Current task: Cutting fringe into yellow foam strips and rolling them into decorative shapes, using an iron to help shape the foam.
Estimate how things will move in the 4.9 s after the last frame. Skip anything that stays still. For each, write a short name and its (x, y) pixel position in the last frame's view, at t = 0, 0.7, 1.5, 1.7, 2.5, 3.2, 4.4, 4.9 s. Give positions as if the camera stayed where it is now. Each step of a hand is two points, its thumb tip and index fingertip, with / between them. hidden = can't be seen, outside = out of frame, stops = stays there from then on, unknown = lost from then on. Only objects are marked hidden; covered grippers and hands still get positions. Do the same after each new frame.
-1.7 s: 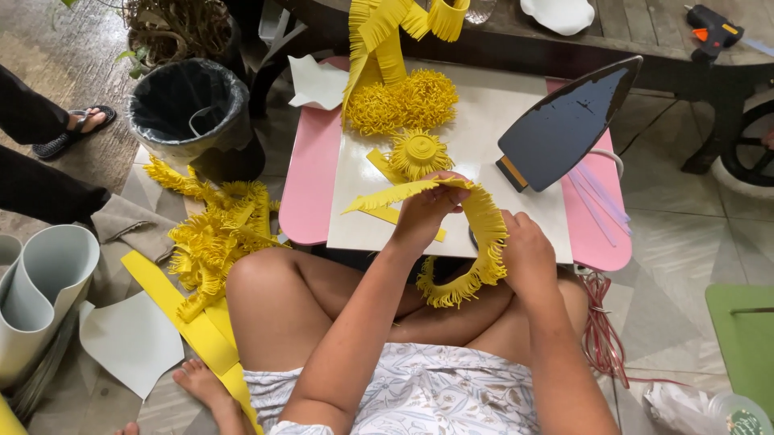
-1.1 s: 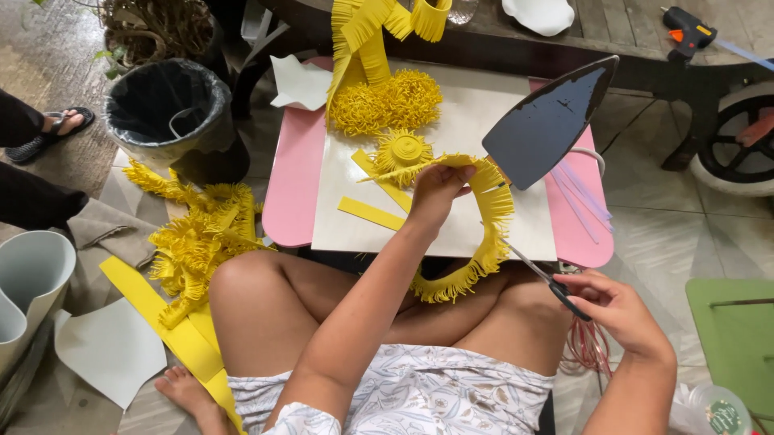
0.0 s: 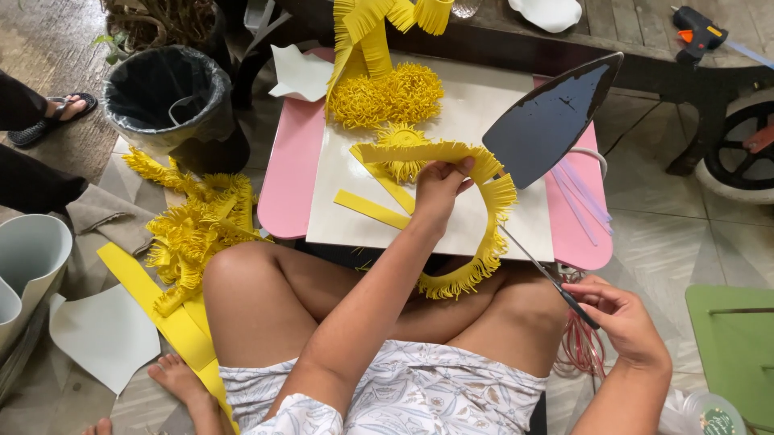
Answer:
fringed yellow foam strip: (499, 199) (498, 197) (514, 199) (520, 197) (523, 194) (524, 195) (525, 186) (526, 188)
black-handled scissors: (551, 279) (555, 275) (548, 227) (551, 217) (547, 213) (539, 209) (539, 199) (546, 196)
left hand: (472, 159)/(472, 160) (474, 161)/(475, 158) (477, 150)/(475, 148) (478, 149)/(475, 150) (486, 151)/(477, 155) (480, 149)/(474, 157) (474, 143)/(469, 152) (475, 141)/(473, 152)
right hand: (577, 306)/(567, 287) (587, 307)/(575, 288) (573, 254)/(566, 237) (573, 242)/(568, 227) (574, 244)/(569, 230) (565, 236)/(558, 223) (565, 231)/(567, 218) (572, 227)/(573, 213)

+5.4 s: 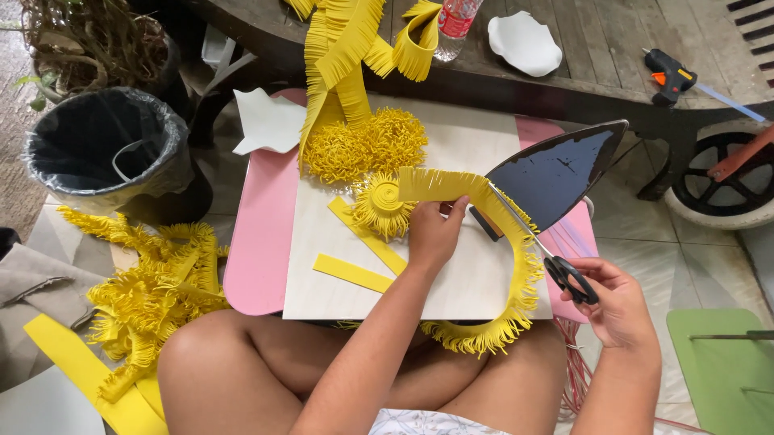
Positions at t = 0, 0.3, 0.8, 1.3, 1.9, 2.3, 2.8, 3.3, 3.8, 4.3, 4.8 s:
right hand: (575, 280)/(571, 263) (574, 279)/(571, 262) (576, 279)/(572, 263) (576, 279)/(574, 266) (577, 275)/(578, 267) (577, 278)/(559, 254) (581, 273)/(566, 259) stops

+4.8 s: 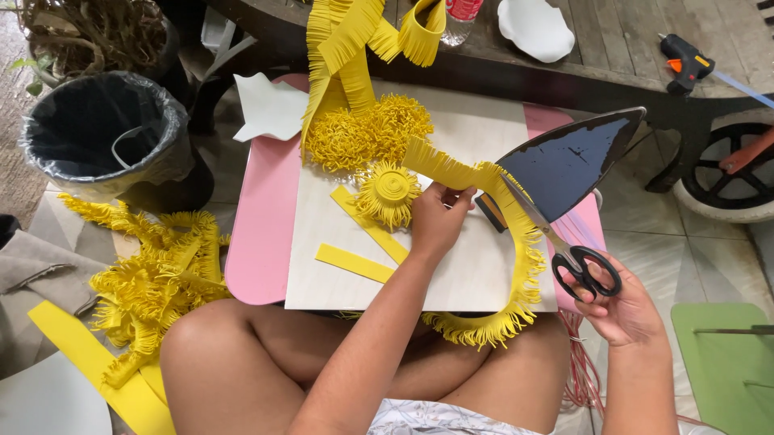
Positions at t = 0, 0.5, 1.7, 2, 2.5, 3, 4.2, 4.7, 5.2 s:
fringed yellow foam strip: (525, 239) (526, 239) (525, 240) (525, 240) (526, 241) (524, 243) (512, 243) (470, 275) (497, 302)
black-handled scissors: (558, 242) (557, 241) (557, 242) (558, 241) (558, 241) (558, 250) (577, 256) (532, 323) hidden
left hand: (473, 188)/(468, 194) (471, 188)/(467, 201) (472, 188)/(469, 201) (472, 189)/(467, 202) (471, 189)/(468, 202) (472, 189)/(468, 203) (456, 192)/(453, 186) (419, 228)/(419, 212) (454, 250)/(452, 240)
right hand: (591, 267)/(578, 255) (591, 267)/(576, 252) (592, 268)/(579, 253) (592, 267)/(582, 254) (591, 267)/(589, 254) (594, 280)/(581, 267) (602, 293)/(601, 276) (517, 315)/(523, 296) (495, 284)/(489, 285)

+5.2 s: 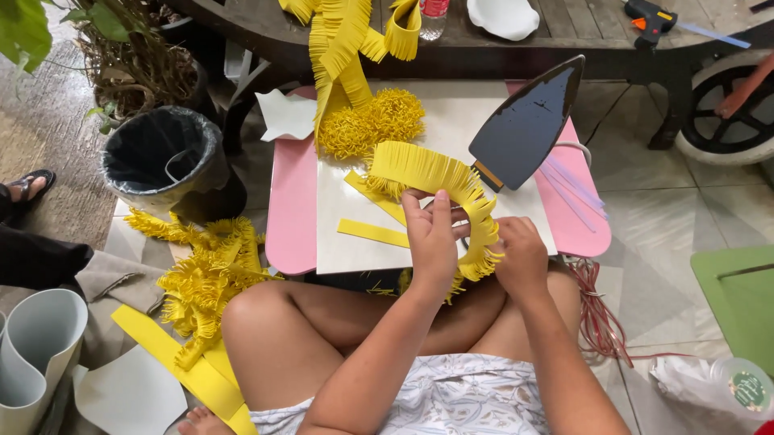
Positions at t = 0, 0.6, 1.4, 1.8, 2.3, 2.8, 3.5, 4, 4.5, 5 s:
fringed yellow foam strip: (481, 230) (469, 242) (470, 219) (472, 225) (479, 225) (497, 257) (498, 230) (486, 258) (493, 233) (482, 232)
left hand: (441, 191)/(440, 186) (448, 215)/(455, 232) (485, 236)/(477, 254) (485, 240)/(480, 258) (492, 245)/(486, 260) (490, 237)/(496, 261) (477, 237)/(494, 254) (465, 228)/(480, 237) (495, 237)/(482, 250) (466, 227)/(462, 257)
right hand: (490, 231)/(486, 233) (467, 212)/(471, 228) (493, 220)/(494, 247) (491, 227)/(499, 256) (495, 233)/(503, 261) (508, 229)/(517, 257) (500, 233)/(502, 259) (508, 237)/(503, 261) (512, 213)/(482, 213) (480, 225)/(479, 247)

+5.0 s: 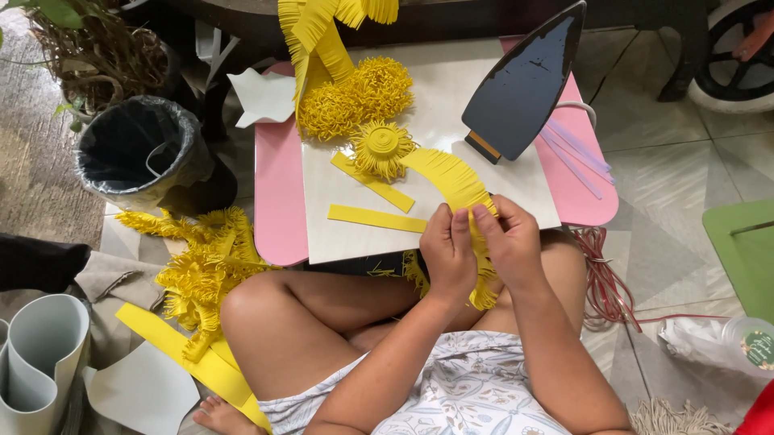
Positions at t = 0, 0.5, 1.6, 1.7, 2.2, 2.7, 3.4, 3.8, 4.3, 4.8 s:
fringed yellow foam strip: (479, 211) (481, 199) (494, 214) (497, 215) (488, 197) (481, 204) (479, 244) (478, 244) (502, 238) (498, 214)
left hand: (461, 207)/(459, 239) (459, 207)/(470, 237) (472, 213)/(493, 245) (470, 210)/(498, 242) (479, 207)/(496, 239) (473, 213)/(496, 234) (455, 197)/(475, 211) (445, 190)/(465, 202) (504, 216)/(497, 215) (515, 235)/(502, 242)
right hand: (476, 203)/(477, 227) (468, 204)/(493, 225) (511, 203)/(513, 234) (516, 200)/(516, 232) (495, 208)/(504, 240) (489, 212)/(500, 244) (556, 196)/(535, 217) (526, 259)/(497, 230) (521, 215)/(514, 234) (513, 216)/(518, 205)

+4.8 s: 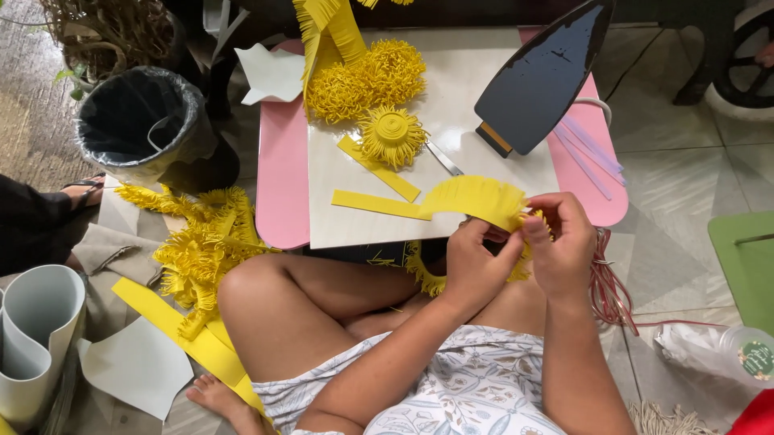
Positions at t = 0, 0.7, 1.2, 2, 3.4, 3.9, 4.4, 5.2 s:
fringed yellow foam strip: (508, 211) (504, 206) (497, 205) (504, 222) (489, 220) (497, 209) (514, 205) (526, 187)
black-handled scissors: (455, 172) (455, 172) (455, 172) (455, 172) (455, 172) (564, 228) (576, 210) (566, 173)
left hand: (524, 233)/(510, 240) (505, 221)/(490, 236) (503, 213)/(494, 218) (479, 194)/(487, 188) (459, 174)/(459, 176) (466, 168)/(469, 168) (485, 163)/(488, 164) (463, 125)/(455, 123)
right hand: (524, 214)/(529, 203) (515, 210)/(518, 237) (505, 219)/(509, 245) (496, 239)/(505, 240) (488, 219)/(484, 192) (601, 254)/(585, 237) (590, 232)/(577, 219) (585, 208)/(577, 198)

